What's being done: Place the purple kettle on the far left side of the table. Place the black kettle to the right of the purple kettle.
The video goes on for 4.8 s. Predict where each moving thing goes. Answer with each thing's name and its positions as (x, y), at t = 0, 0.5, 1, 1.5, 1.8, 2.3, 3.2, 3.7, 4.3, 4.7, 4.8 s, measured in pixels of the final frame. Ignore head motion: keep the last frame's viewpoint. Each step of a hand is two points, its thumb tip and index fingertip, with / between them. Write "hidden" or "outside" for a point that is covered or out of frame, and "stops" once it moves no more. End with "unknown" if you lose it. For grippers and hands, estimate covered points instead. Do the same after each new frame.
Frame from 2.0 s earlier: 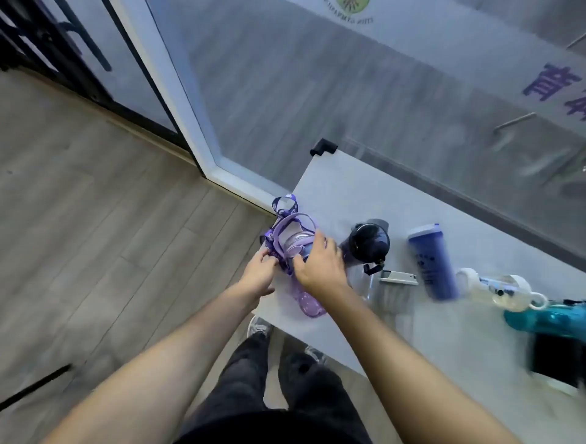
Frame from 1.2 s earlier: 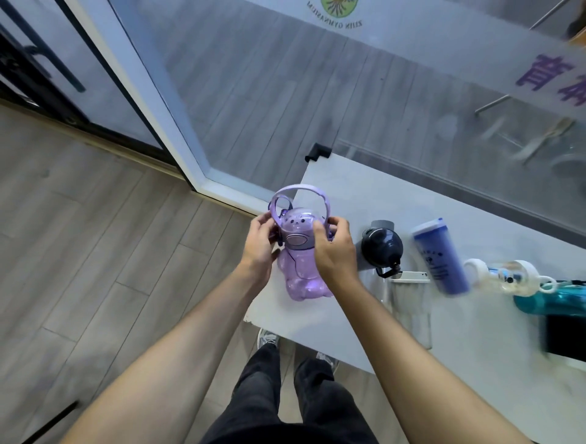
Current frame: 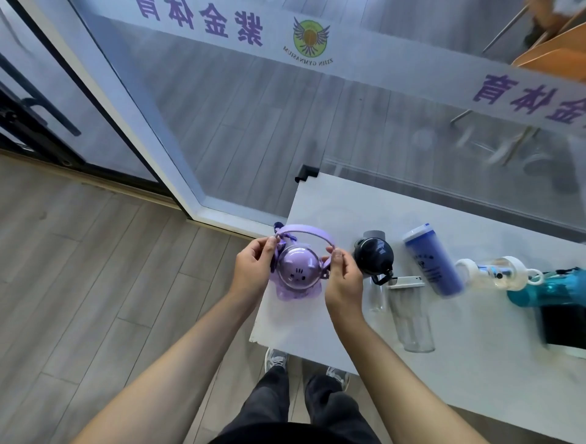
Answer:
purple bear-shaped kettle: (299, 268) (293, 288) (290, 264) (354, 166) (377, 173) (341, 198) (343, 176) stops
left hand: (273, 240)/(279, 245) (275, 245)/(275, 267) (263, 226)/(279, 250) (333, 137)/(336, 150) (357, 152)/(362, 160) (324, 179)/(333, 184) (338, 167)/(331, 153) (335, 170)/(329, 155) (348, 256)/(357, 236) (345, 268)/(356, 242) (344, 266)/(356, 241)
right hand: (337, 252)/(325, 252) (294, 284)/(328, 253) (275, 272)/(320, 220) (358, 157)/(414, 118) (380, 166)/(430, 136) (345, 195)/(381, 172) (348, 167)/(356, 171) (358, 164)/(365, 172) (385, 248)/(389, 234) (362, 274)/(381, 242) (359, 273)/(378, 242)

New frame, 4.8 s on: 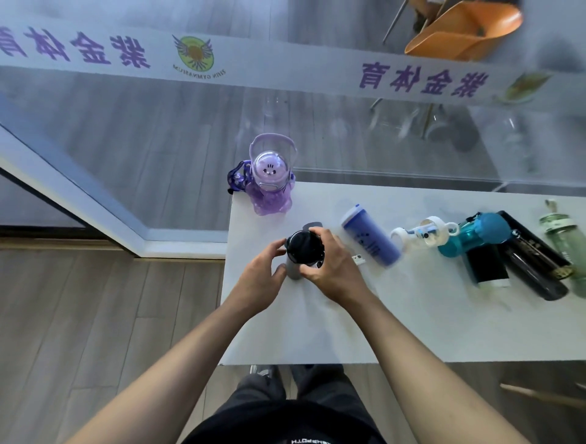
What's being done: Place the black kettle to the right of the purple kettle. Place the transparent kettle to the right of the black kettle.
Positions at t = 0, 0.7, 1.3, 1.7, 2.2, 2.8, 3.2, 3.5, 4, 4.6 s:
black bottle with strap: (302, 251) (337, 179) (330, 174) stops
transparent tumbler with cream lid: (358, 261) (358, 261) (358, 261) (358, 261) (358, 261) (358, 283) (378, 238) (392, 212) (401, 164) (387, 180)
left hand: (283, 264)/(288, 237) (303, 251)/(304, 229) (317, 262)/(312, 244) (314, 265)/(311, 244) (311, 273)/(309, 246) (313, 281)/(310, 249) (310, 268)/(305, 240) (316, 262)/(309, 228) (321, 264)/(310, 224) (320, 262)/(308, 222)
right hand: (298, 267)/(309, 234) (339, 190)/(351, 159) (329, 179)/(338, 154) (330, 177)/(339, 152) (335, 184)/(352, 152) (329, 279)/(345, 261) (361, 261)/(375, 227) (370, 233)/(390, 204) (383, 183)/(400, 154) (372, 197)/(385, 168)

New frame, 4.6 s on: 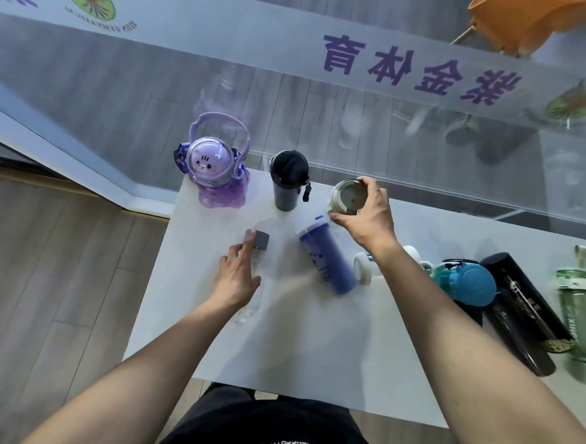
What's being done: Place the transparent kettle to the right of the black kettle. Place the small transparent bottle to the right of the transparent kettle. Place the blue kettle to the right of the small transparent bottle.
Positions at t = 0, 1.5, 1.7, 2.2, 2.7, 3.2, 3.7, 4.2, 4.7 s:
small clear bottle with gray cap: (251, 272) (268, 260) (295, 263) (391, 242) (425, 211) (416, 210) (410, 208) stops
left hand: (257, 279)/(251, 230) (266, 287)/(260, 237) (282, 297)/(285, 250) (322, 263)/(339, 235) (354, 234)/(366, 197) (350, 243)/(366, 200) (349, 244)/(365, 200) (351, 241)/(364, 200) (385, 276)/(398, 254)
right hand: (332, 215)/(358, 181) (291, 252)/(316, 221) (282, 274)/(306, 245) (396, 247)/(434, 221) (422, 222)/(441, 196) (416, 220)/(431, 195) (411, 217)/(426, 191) (409, 217)/(429, 187) (479, 269)/(498, 249)

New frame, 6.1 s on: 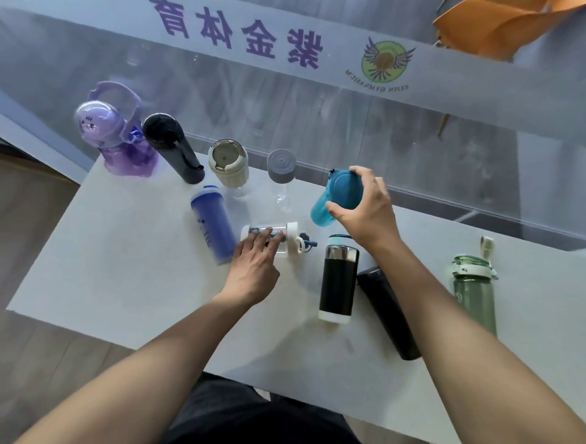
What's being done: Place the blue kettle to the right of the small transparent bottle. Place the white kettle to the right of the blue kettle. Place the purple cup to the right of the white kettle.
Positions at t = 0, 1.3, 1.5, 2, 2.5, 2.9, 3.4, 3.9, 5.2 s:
clear bottle with white lid and straw: (275, 239) (275, 239) (279, 239) (278, 244) (341, 260) (398, 221) (379, 212) stops
left hand: (268, 266)/(278, 229) (256, 263)/(277, 232) (261, 252)/(277, 226) (275, 268)/(271, 230) (336, 289)/(325, 245) (345, 274)/(345, 237) (339, 287)/(341, 249) (337, 290)/(340, 252) (232, 243)/(206, 233)
right hand: (328, 206)/(350, 171) (323, 202)/(350, 165) (351, 220)/(376, 191) (331, 278)/(349, 250) (324, 275)/(353, 253) (391, 236)/(420, 205) (371, 225)/(392, 193) (370, 228)/(398, 192) (253, 246)/(252, 228)

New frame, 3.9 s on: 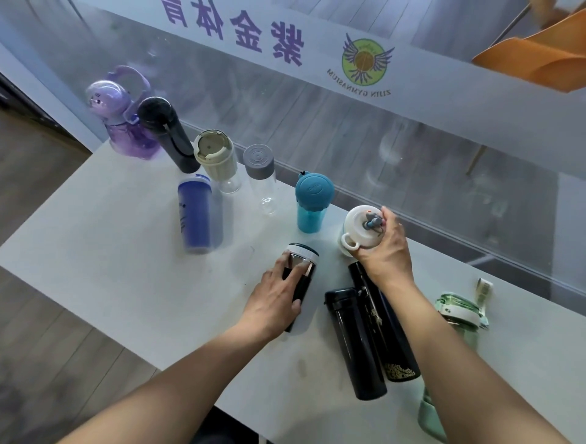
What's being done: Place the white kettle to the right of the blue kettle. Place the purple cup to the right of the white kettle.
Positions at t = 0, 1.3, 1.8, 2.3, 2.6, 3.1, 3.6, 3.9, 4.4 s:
blue-purple cup with lid: (195, 213) (199, 211) (210, 241) (278, 273) (357, 300) (443, 261) (427, 250) stops
left hand: (295, 302)/(306, 262) (203, 234)/(183, 220) (192, 278)/(187, 245) (241, 310)/(252, 267) (302, 314)/(324, 281) (369, 311)/(382, 280) (373, 339)/(381, 291) (372, 344)/(380, 297) (375, 338)/(376, 290)
right hand: (344, 243)/(382, 210) (219, 239)/(224, 221) (200, 222)/(239, 205) (266, 272)/(312, 250) (358, 304)/(412, 281) (428, 271)/(477, 239) (414, 263)/(449, 229) (411, 264)/(447, 230) (412, 272)/(466, 226)

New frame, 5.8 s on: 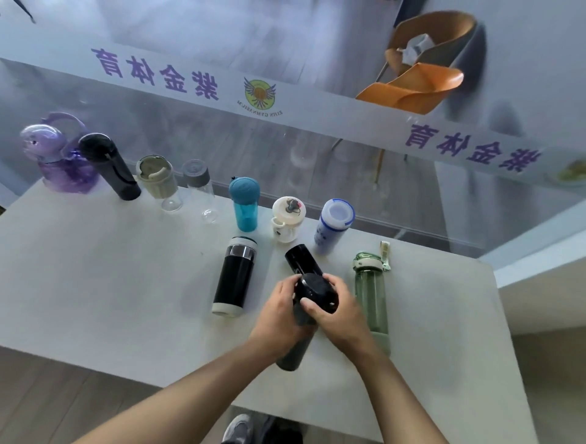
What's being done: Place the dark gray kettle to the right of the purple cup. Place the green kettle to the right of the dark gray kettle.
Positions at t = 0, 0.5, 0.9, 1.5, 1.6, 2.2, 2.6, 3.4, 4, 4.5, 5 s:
dark gray bottle: (305, 316) (362, 304) (421, 260) (391, 217) (384, 221) (378, 230) stops
green bottle with strap: (372, 301) (372, 301) (372, 301) (372, 301) (372, 301) (380, 314) (376, 315) (433, 292) (444, 239) (445, 235) (439, 233)
left hand: (319, 324)/(304, 278) (352, 319)/(341, 266) (391, 309)/(376, 276) (390, 327)/(386, 286) (390, 329)/(388, 287) (389, 343)/(394, 299) (392, 325)/(366, 277) (428, 321)/(415, 279) (401, 235)/(407, 211) (397, 235)/(407, 214) (396, 235)/(405, 212)
right hand: (304, 303)/(320, 277) (370, 297)/(391, 277) (433, 253)/(454, 236) (393, 216)/(408, 193) (385, 222)/(399, 197) (379, 233)/(392, 207) (401, 259)/(423, 237) (440, 277)/(454, 260) (439, 233)/(459, 213) (440, 230)/(462, 210) (434, 231)/(454, 209)

